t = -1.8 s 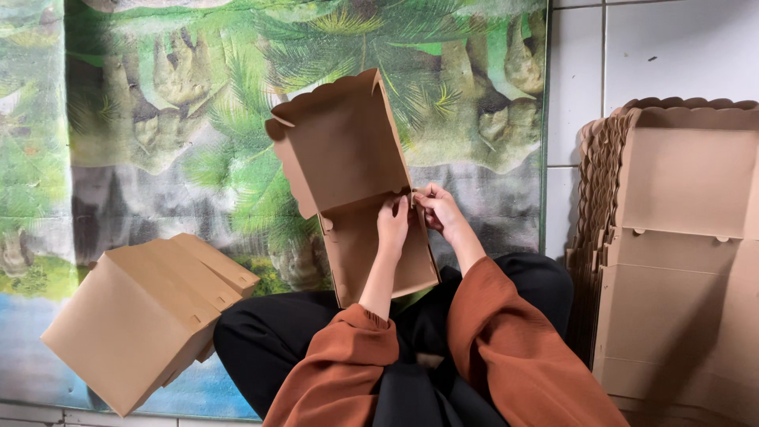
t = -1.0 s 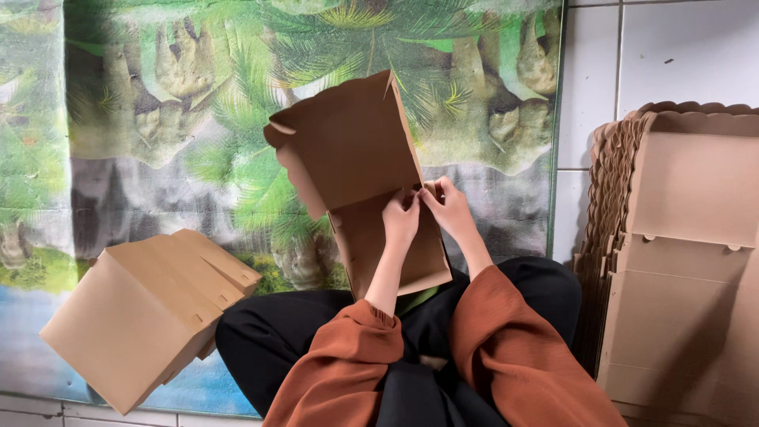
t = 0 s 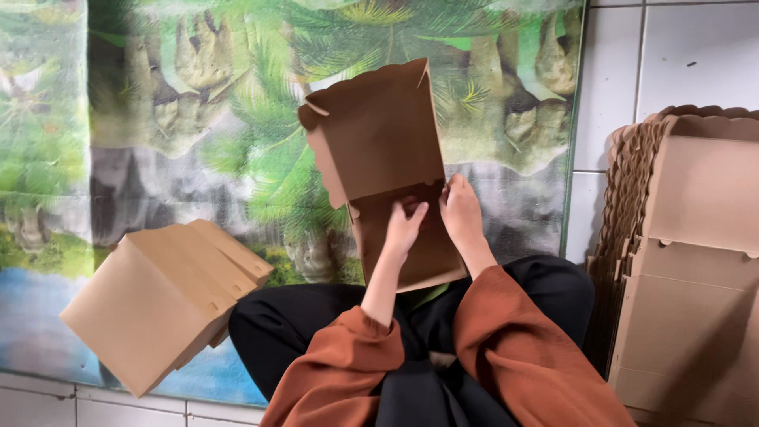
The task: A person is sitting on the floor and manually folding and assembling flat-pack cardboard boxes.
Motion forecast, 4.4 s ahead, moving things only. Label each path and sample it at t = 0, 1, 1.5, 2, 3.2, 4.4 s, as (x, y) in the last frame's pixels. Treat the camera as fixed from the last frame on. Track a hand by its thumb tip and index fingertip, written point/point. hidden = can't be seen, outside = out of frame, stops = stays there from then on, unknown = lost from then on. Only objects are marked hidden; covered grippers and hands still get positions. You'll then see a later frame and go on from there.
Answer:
brown cardboard box with scalloped lid: (389, 184) (402, 175) (408, 174) (386, 185) (398, 237) (358, 222)
left hand: (425, 203)/(412, 198) (351, 231)/(346, 226) (353, 233)/(349, 229) (363, 255)/(348, 232) (354, 235)/(352, 226) (321, 256)/(259, 247)
right hand: (445, 191)/(449, 192) (447, 188)/(450, 189) (451, 186)/(448, 173) (420, 181)/(442, 143) (445, 221)/(421, 194) (435, 295)/(429, 277)

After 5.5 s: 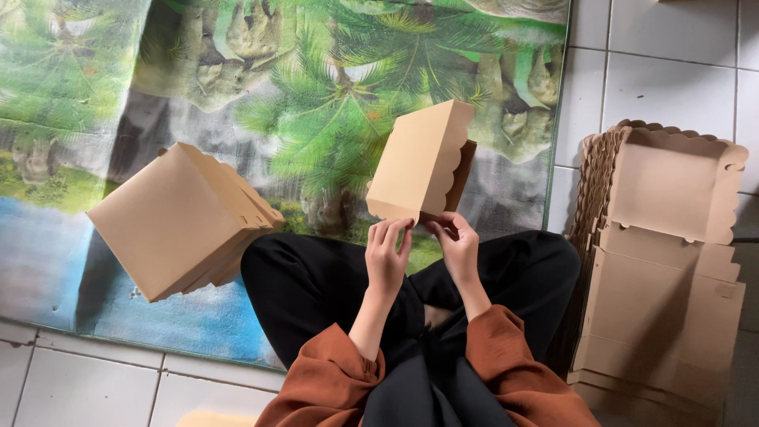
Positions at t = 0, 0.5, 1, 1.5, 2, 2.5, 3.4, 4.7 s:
brown cardboard box with scalloped lid: (421, 164) (420, 160) (420, 163) (421, 163) (420, 163) (423, 168) (426, 172) (430, 177)
left hand: (407, 229)/(409, 222) (409, 224)/(408, 224) (411, 223)/(411, 228) (416, 222)/(413, 229) (410, 227)/(386, 223) (417, 223)/(417, 222) (414, 226)/(421, 224) (425, 234)/(426, 238)

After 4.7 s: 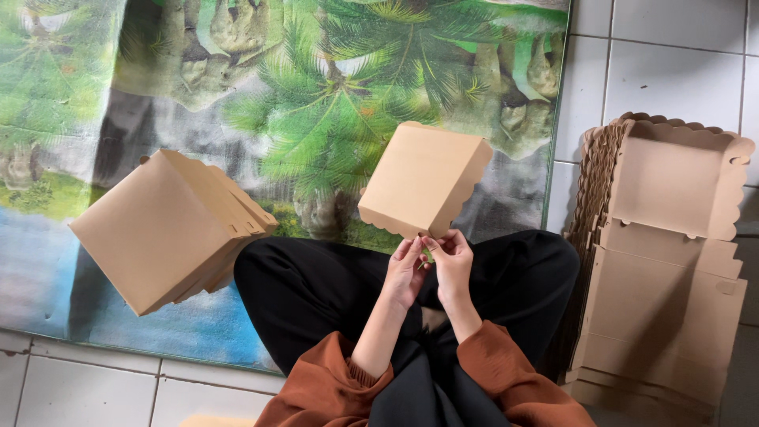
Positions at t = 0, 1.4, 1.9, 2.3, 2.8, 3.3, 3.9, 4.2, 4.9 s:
brown cardboard box with scalloped lid: (425, 179) (394, 172) (404, 169) (406, 177) (392, 189) (382, 195) stops
left hand: (420, 238)/(421, 241) (347, 203)/(345, 199) (358, 201)/(359, 198) (346, 198)/(347, 198) (423, 249)/(418, 243) (409, 238)/(408, 244) (408, 238)/(404, 242) (410, 237)/(406, 241) (414, 239)/(409, 246)
right hand: (425, 235)/(434, 235) (466, 191)/(457, 193) (460, 194)/(458, 193) (452, 209)/(453, 210) (425, 226)/(426, 218) (412, 249)/(440, 227) (427, 227)/(423, 230) (425, 229)/(423, 233) (421, 233)/(423, 235)

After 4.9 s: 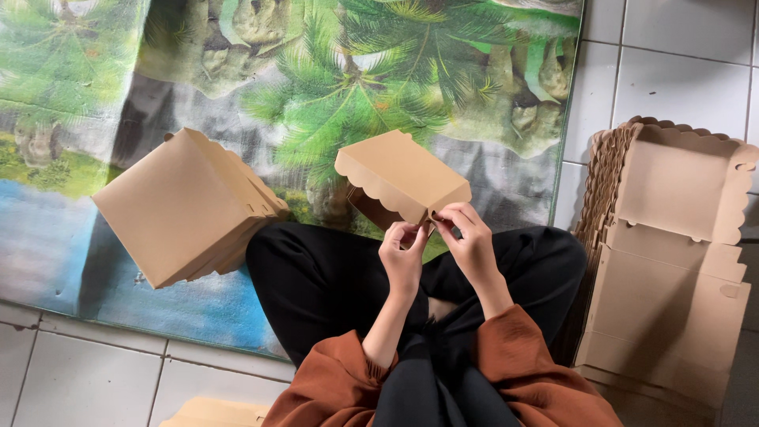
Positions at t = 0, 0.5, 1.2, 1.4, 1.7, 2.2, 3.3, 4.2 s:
brown cardboard box with scalloped lid: (401, 180) (402, 178) (402, 176) (401, 175) (403, 175) (406, 183) (414, 178) (418, 172)
left hand: (427, 224)/(422, 231) (429, 226)/(426, 231) (419, 237)/(427, 223) (422, 243)/(420, 220) (428, 225)/(407, 219) (423, 244)/(404, 237) (359, 170)/(353, 175) (378, 185)/(368, 191)
right hand: (435, 217)/(438, 219) (441, 222)/(439, 221) (436, 231)/(429, 219) (433, 234)/(426, 216) (435, 246)/(426, 229) (433, 235)/(458, 224) (423, 236)/(457, 200) (445, 228)/(464, 178)

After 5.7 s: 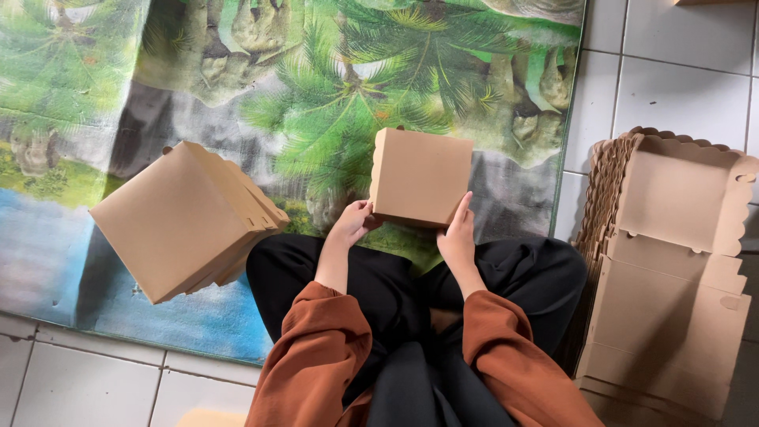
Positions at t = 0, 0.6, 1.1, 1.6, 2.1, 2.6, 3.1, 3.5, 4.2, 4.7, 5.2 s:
left hand: (371, 202)/(374, 203) (372, 207)/(357, 200) (415, 226)/(384, 171) (393, 220)/(402, 172) (387, 214)/(399, 172) (381, 213)/(398, 173) (390, 224)/(387, 181) (385, 223)/(377, 196) (382, 224)/(377, 215) (381, 233)/(366, 210) (394, 224)/(391, 186)
right hand: (442, 232)/(471, 193) (434, 233)/(470, 193) (459, 191)/(476, 171) (461, 152)/(474, 133) (432, 213)/(460, 177) (461, 226)/(461, 190) (461, 223)/(460, 189) (462, 222)/(462, 188) (464, 223)/(462, 189) (428, 223)/(443, 189) (385, 162)/(380, 146)

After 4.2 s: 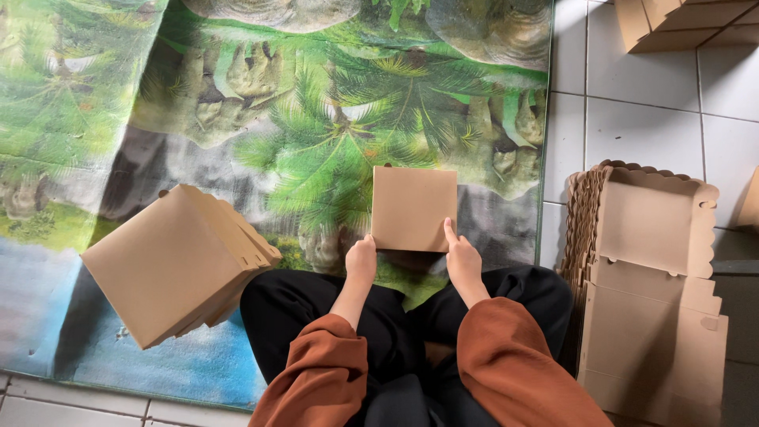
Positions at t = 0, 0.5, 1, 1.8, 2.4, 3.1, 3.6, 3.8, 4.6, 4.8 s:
brown cardboard box with scalloped lid: (415, 209) (413, 209) (418, 206) (419, 205) (421, 200) (410, 200) (183, 227) (128, 276) stops
left hand: (374, 256)/(368, 247) (373, 266)/(357, 243) (386, 256)/(381, 219) (375, 254)/(381, 223) (386, 249)/(380, 221) (379, 233)/(364, 231) (127, 333)/(132, 321) (78, 371)/(92, 360) (87, 368)/(111, 349) (89, 367)/(112, 350)
right hand: (453, 253)/(449, 220) (419, 254)/(432, 221) (375, 197)/(370, 181) (407, 218)/(403, 208) (460, 223)/(468, 229) (492, 230)/(473, 229) stops

